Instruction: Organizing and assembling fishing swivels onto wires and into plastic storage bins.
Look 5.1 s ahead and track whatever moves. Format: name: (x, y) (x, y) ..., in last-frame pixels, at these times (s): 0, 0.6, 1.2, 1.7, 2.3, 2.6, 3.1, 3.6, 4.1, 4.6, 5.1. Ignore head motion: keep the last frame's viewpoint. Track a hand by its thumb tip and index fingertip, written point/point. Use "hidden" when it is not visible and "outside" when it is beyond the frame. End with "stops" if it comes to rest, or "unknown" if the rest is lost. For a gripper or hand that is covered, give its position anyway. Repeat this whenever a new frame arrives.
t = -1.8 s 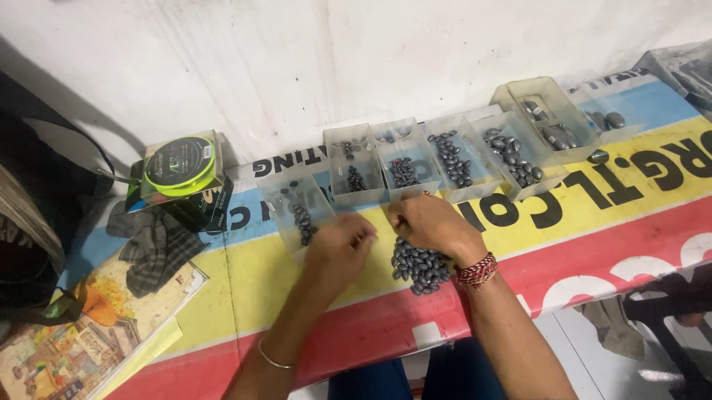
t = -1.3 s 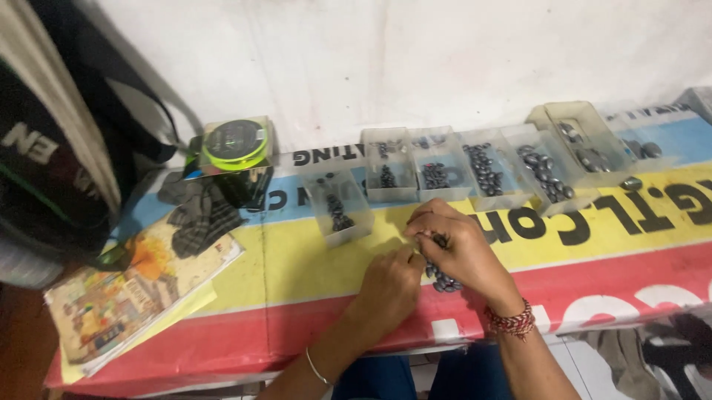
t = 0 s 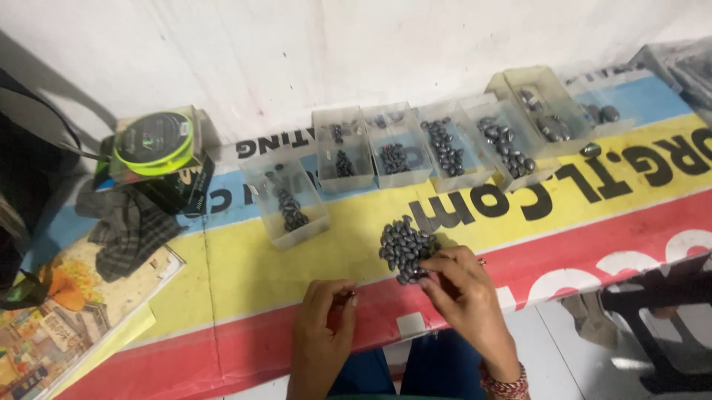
small gray oval lead sinker: (421, 272) (405, 286) (388, 303) (386, 293) (454, 286) (448, 287) (441, 287) (433, 287) (425, 287) (430, 287) (431, 291)
small gray oval lead sinker: hidden hidden hidden hidden hidden hidden hidden (367, 291) (297, 223) hidden hidden
left hand: (352, 299)/(356, 288) (358, 303)/(359, 291) (360, 309)/(361, 289) (317, 259)/(321, 244) (409, 286)/(406, 277) (410, 284)/(410, 278) (375, 289)/(374, 278) (366, 295)/(373, 289) (290, 229)/(295, 220) (386, 268)/(384, 254) (389, 269)/(393, 264)
right hand: (420, 283)/(421, 263) (402, 287)/(398, 272) (391, 305)/(385, 298) (387, 297)/(381, 285) (456, 290)/(454, 279) (451, 293)/(448, 281) (399, 315)/(396, 314) (509, 392)/outside (432, 293)/(427, 279) (436, 293)/(431, 281) (436, 298)/(431, 283)

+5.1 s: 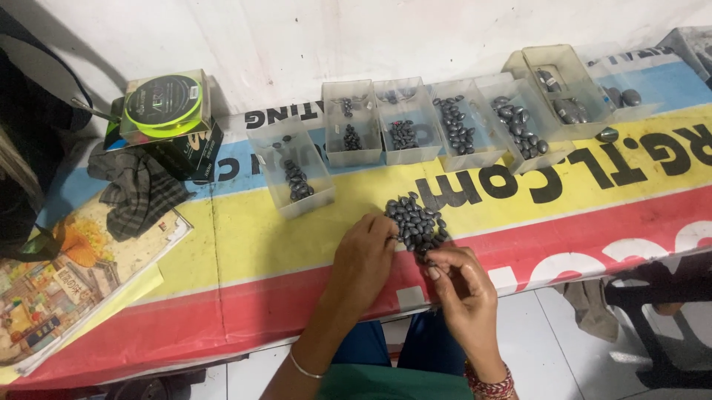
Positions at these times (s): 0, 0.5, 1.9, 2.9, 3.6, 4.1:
small gray oval lead sinker: (429, 263) (409, 263) (424, 264) (441, 254) (443, 260) (430, 267)
left hand: (390, 243)/(394, 237) (399, 263)/(404, 251) (410, 268)/(415, 257) (367, 233)/(372, 225) (400, 242)/(397, 242) (414, 267)/(414, 257)
right hand: (434, 270)/(430, 256) (411, 270)/(411, 258) (430, 275)/(427, 262) (444, 259)/(444, 249) (446, 266)/(444, 256) (434, 274)/(433, 262)

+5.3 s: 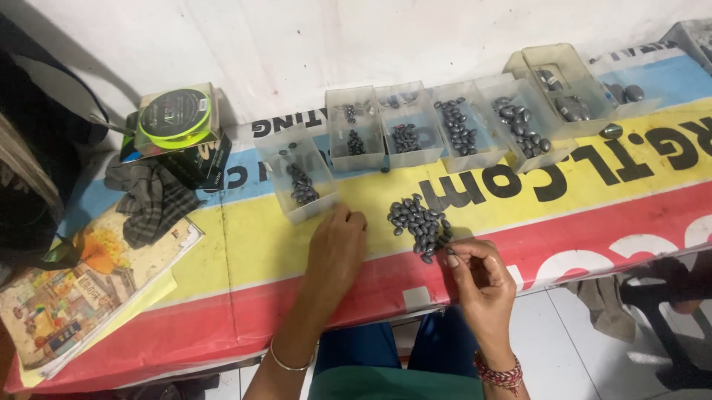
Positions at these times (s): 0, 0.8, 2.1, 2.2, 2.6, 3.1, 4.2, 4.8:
small gray oval lead sinker: (449, 251) (414, 263) (457, 256) (456, 255) (448, 261) (415, 267) (439, 253) (408, 258)
small gray oval lead sinker: hidden hidden hidden hidden (405, 240) (407, 266) hidden hidden
small gray oval lead sinker: hidden hidden hidden hidden (369, 209) (369, 209) hidden (402, 256)
left hand: (363, 231)/(365, 225) (404, 265)/(407, 256) (388, 234)/(397, 218) (388, 232)/(395, 219) (405, 247)/(405, 237) (407, 273)/(407, 262) (370, 219)/(381, 205) (403, 262)/(403, 249)
right hand: (453, 257)/(453, 249) (419, 270)/(415, 260) (460, 261)/(460, 254) (458, 261)/(459, 254) (450, 267)/(452, 255) (420, 273)/(419, 265) (444, 259)/(443, 251) (413, 265)/(412, 255)

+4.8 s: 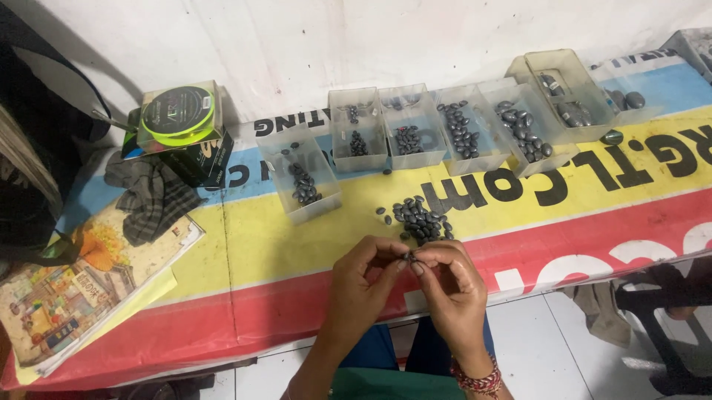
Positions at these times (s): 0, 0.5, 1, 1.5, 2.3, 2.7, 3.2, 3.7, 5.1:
small gray oval lead sinker: (412, 259) (433, 251) (439, 248) (417, 256) (407, 263) (427, 247) stops
small gray oval lead sinker: (405, 257) (334, 201) hidden hidden hidden hidden hidden hidden hidden
small gray oval lead sinker: (380, 210) (380, 210) (394, 230) (409, 253) (369, 248) hidden hidden hidden hidden
left hand: (406, 263)/(406, 250) (329, 206)/(334, 198) (368, 223)/(379, 209) (407, 259)/(407, 249) (370, 258)/(371, 248) (365, 192)/(368, 182) (369, 185)/(387, 177) (376, 196)/(392, 189) (350, 206)/(354, 195)
right hand: (416, 266)/(415, 256) (437, 257)/(437, 249) (441, 253)/(444, 245) (422, 264)/(420, 255) (412, 270)/(410, 263) (431, 253)/(430, 246) (436, 254)/(435, 246) stops

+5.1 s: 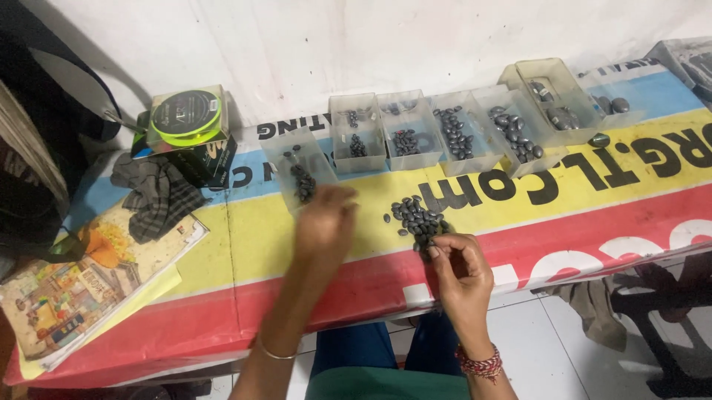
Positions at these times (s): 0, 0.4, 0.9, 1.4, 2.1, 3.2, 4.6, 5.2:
small gray oval lead sinker: (431, 244) (434, 247) (417, 261) (406, 261) (423, 260) (415, 266) (406, 270) (407, 271)
small gray oval lead sinker: (387, 218) (396, 235) (411, 260) (399, 259) hidden hidden hidden hidden
left hand: (352, 205)/(356, 195) (382, 222)/(382, 214) (408, 266)/(407, 259) (402, 265)/(399, 260) (310, 194)/(307, 184) (402, 269)/(401, 257) (393, 266)/(396, 258) (386, 221)/(394, 212)
right hand: (435, 249)/(435, 240) (436, 252)/(437, 244) (420, 268)/(416, 257) (410, 266)/(408, 258) (426, 266)/(424, 256) (418, 271)/(417, 261) (409, 273)/(408, 267) (407, 275)/(407, 269)

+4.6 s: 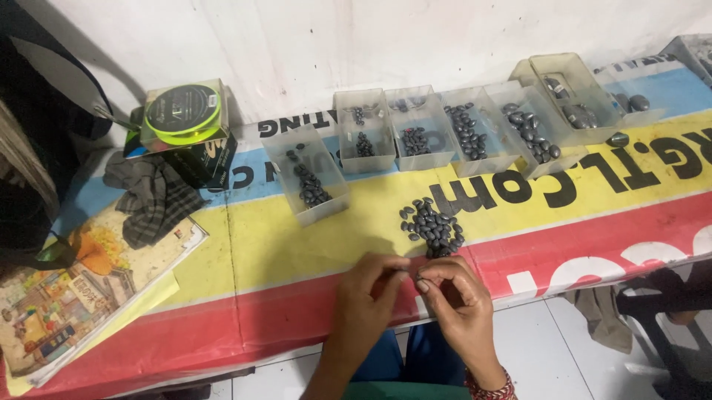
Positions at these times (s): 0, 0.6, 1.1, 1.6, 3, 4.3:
left hand: (404, 273)/(408, 265) (394, 223)/(402, 214) (385, 217)/(395, 209) (412, 280)/(411, 273) (394, 206)/(399, 212) (389, 273)/(394, 270)

